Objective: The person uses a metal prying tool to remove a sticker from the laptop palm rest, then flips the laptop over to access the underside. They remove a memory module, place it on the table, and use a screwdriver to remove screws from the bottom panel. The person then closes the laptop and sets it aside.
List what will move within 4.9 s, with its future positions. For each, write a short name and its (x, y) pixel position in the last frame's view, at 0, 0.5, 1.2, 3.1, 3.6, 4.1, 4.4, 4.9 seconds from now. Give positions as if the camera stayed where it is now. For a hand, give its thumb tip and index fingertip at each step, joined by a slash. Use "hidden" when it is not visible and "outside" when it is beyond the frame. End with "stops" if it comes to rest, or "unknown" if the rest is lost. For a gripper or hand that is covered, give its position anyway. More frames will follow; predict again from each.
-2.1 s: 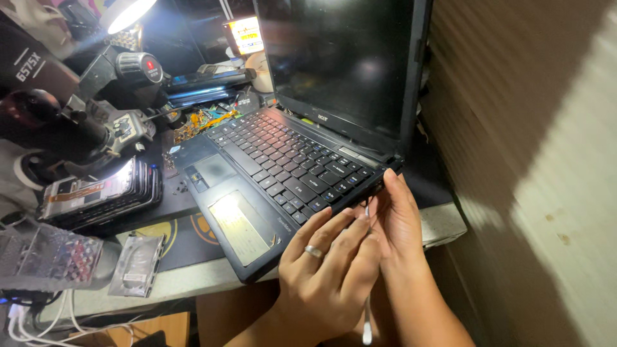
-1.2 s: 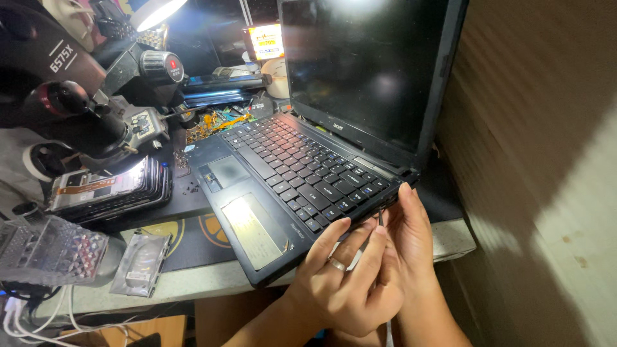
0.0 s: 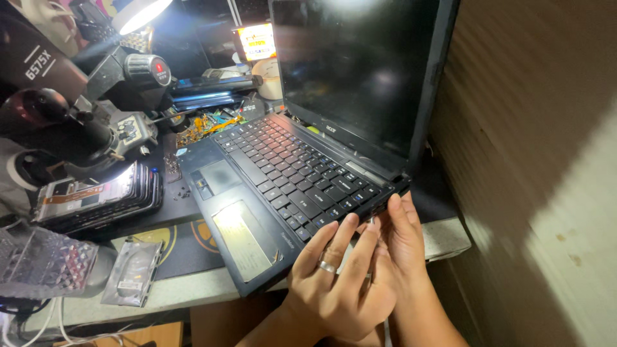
black Acer laptop: (299, 173) (304, 179) (317, 188) (338, 176) (327, 179) (321, 199) (318, 207) (324, 207)
metal prying tool: (372, 225) (375, 234) hidden hidden (249, 223) (242, 219) stops
left hand: (381, 257)/(373, 254) (385, 271)/(374, 269) (285, 332)/(263, 306) (271, 253)/(265, 212) (259, 229)/(274, 207) (252, 226)/(272, 211) (230, 236)/(272, 210) (274, 239)/(270, 208)
right hand: (397, 196)/(385, 173) (394, 204)/(383, 185) (410, 218)/(396, 196) unknown

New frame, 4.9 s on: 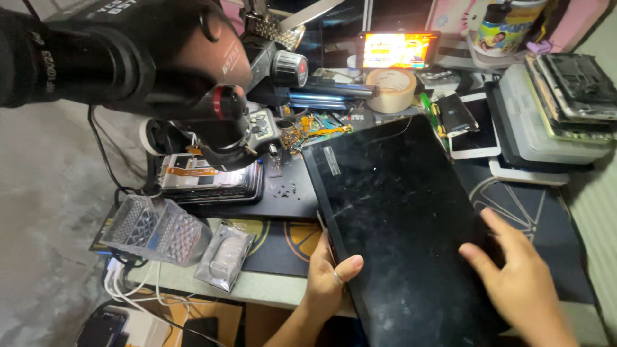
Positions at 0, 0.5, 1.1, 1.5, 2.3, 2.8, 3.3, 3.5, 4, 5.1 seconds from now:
black Acer laptop: (410, 236) (511, 95) (445, 260) (434, 261) (412, 253) (411, 251) (413, 248) (412, 242) stops
metal prying tool: (323, 229) (350, 111) (346, 283) (338, 313) (334, 323) (335, 324) (344, 312) (343, 318) (328, 311) (372, 324)
left hand: (359, 259)/(354, 222) (395, 149)/(388, 102) (354, 236)/(371, 226) (337, 257)/(370, 256) (328, 272)/(361, 265) (327, 274)/(358, 270) (315, 266)/(357, 266) (315, 272)/(349, 260) (389, 326)/(388, 308) (411, 318)/(406, 303)
right hand: (464, 252)/(487, 215) (560, 162)/(580, 136) (491, 207)/(488, 193) (495, 242)/(487, 227) (477, 265)/(468, 244) (485, 271)/(469, 245) (466, 271)/(479, 247) (460, 263)/(477, 243) (463, 262)/(481, 244) (471, 281)/(488, 259)

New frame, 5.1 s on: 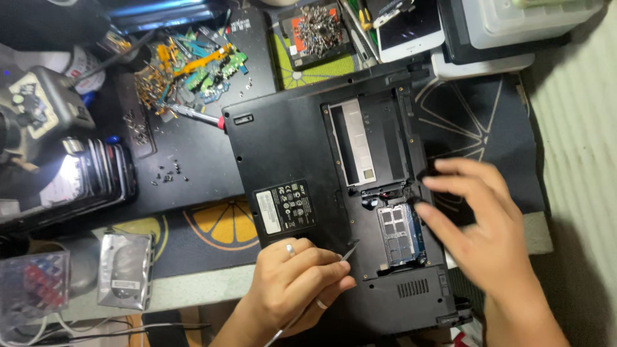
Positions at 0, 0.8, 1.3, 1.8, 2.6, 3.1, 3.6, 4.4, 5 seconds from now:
metal prying tool: (308, 301) (316, 298) (310, 285) (340, 274) (309, 261) (313, 266) (338, 266) (308, 235) (289, 215)
blue RAM module: (400, 233) (400, 233) (400, 233) (400, 233) (398, 242) (467, 224) (386, 244) (212, 153) (209, 162)
left hand: (352, 278)/(342, 269) (351, 277)/(348, 262) (340, 259)/(344, 251) (360, 256)/(375, 239) (348, 237)/(346, 235) (352, 235)/(354, 224) (374, 264)/(365, 247) (224, 204)/(224, 168) (306, 212)/(307, 196)
right hand: (418, 209)/(435, 182) (399, 233)/(427, 191) (400, 296)/(406, 272) (382, 302)/(399, 271) (408, 269)/(422, 253) (469, 230)/(472, 235) (389, 263)/(396, 245) (415, 231)/(414, 220) (397, 222)/(394, 195)

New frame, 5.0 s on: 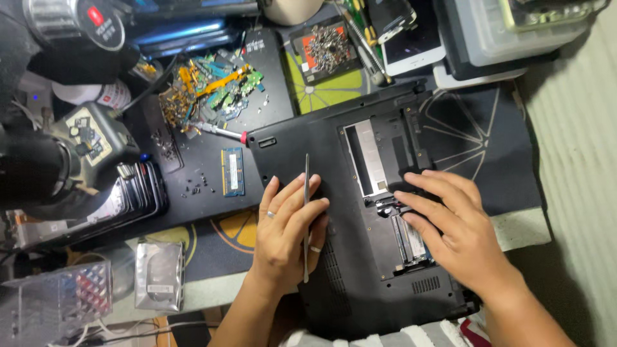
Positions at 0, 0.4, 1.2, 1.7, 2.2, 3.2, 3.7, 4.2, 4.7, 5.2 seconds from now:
black Acer laptop: (359, 212) (356, 211) (354, 218) (352, 201) (346, 184) (363, 173) (357, 181) (354, 180) stops
metal prying tool: (307, 218) (301, 219) (267, 235) (274, 225) (265, 212) (285, 210) (287, 213) (294, 215) stops
left hand: (321, 215)/(323, 200) (314, 213)/(317, 201) (299, 232)/(278, 215) (308, 225)/(287, 209) (293, 212)/(276, 194) (314, 218)/(299, 199) (311, 213)/(297, 200) (317, 215)/(301, 201) stops
right hand: (406, 220)/(402, 195) (411, 226)/(384, 202) (412, 217)/(390, 203) (403, 205)/(386, 189) (389, 187)/(375, 174) (422, 162)/(428, 142) (451, 107)/(455, 106) outside outside outside

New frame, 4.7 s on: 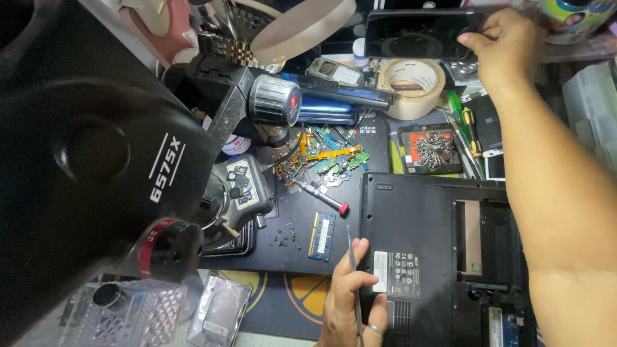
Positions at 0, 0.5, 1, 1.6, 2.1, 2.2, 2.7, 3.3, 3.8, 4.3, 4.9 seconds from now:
black Acer laptop: (443, 273) (444, 273) (443, 275) (442, 275) (442, 274) (443, 274) (443, 275) (441, 275) (442, 279) (438, 279) (446, 285)
metal prying tool: (356, 286) (354, 287) (354, 287) (354, 288) (355, 288) (355, 287) (356, 288) (354, 287) (347, 286) (342, 287) (347, 285)
right hand: (447, 23)/(471, 15) (448, 21)/(476, 5) (460, 25)/(477, 8) (450, 36)/(471, 18) (450, 27)/(471, 21) (449, 28)/(469, 23) (450, 26)/(468, 22) (505, 109)/(506, 110) (482, 212)/(495, 167) (465, 203)/(471, 174) (477, 207)/(479, 180)

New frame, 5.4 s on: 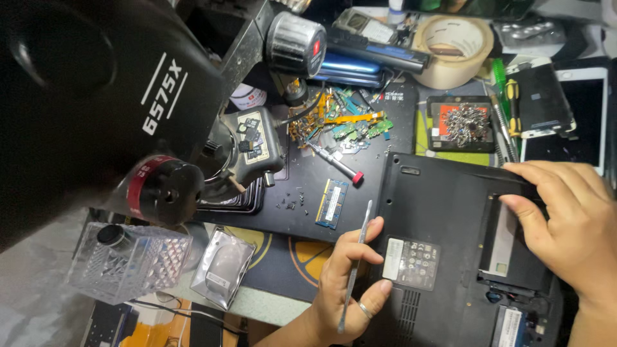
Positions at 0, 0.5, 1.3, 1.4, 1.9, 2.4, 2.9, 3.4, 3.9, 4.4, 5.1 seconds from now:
black Acer laptop: (458, 270) (457, 257) (451, 253) (453, 253) (472, 254) (471, 250) (466, 273) (460, 285) (449, 277) (461, 273) (435, 266)
metal prying tool: (355, 267) (353, 238) (354, 242) (355, 241) (361, 246) (350, 243) (351, 234) (347, 233) (341, 239) (355, 241) (337, 245)
left hand: (382, 287)/(375, 260) (362, 257)/(364, 225) (379, 250)/(372, 231) (378, 250)/(372, 231) (379, 277)/(372, 261) (369, 275)/(366, 248) (370, 261)/(369, 235) (370, 240)/(372, 228) (370, 241)/(362, 228) (386, 250)/(372, 232) (365, 252)/(354, 243)
right hand: (502, 193)/(513, 171) (532, 195)/(531, 196) (486, 205)/(506, 186) (484, 199)/(507, 186) (517, 226)/(554, 211) (498, 224)/(530, 192) (500, 209)/(531, 195) (481, 193)/(506, 181) (492, 173)/(502, 161) (577, 156)/(582, 138) (513, 253)/(548, 255)

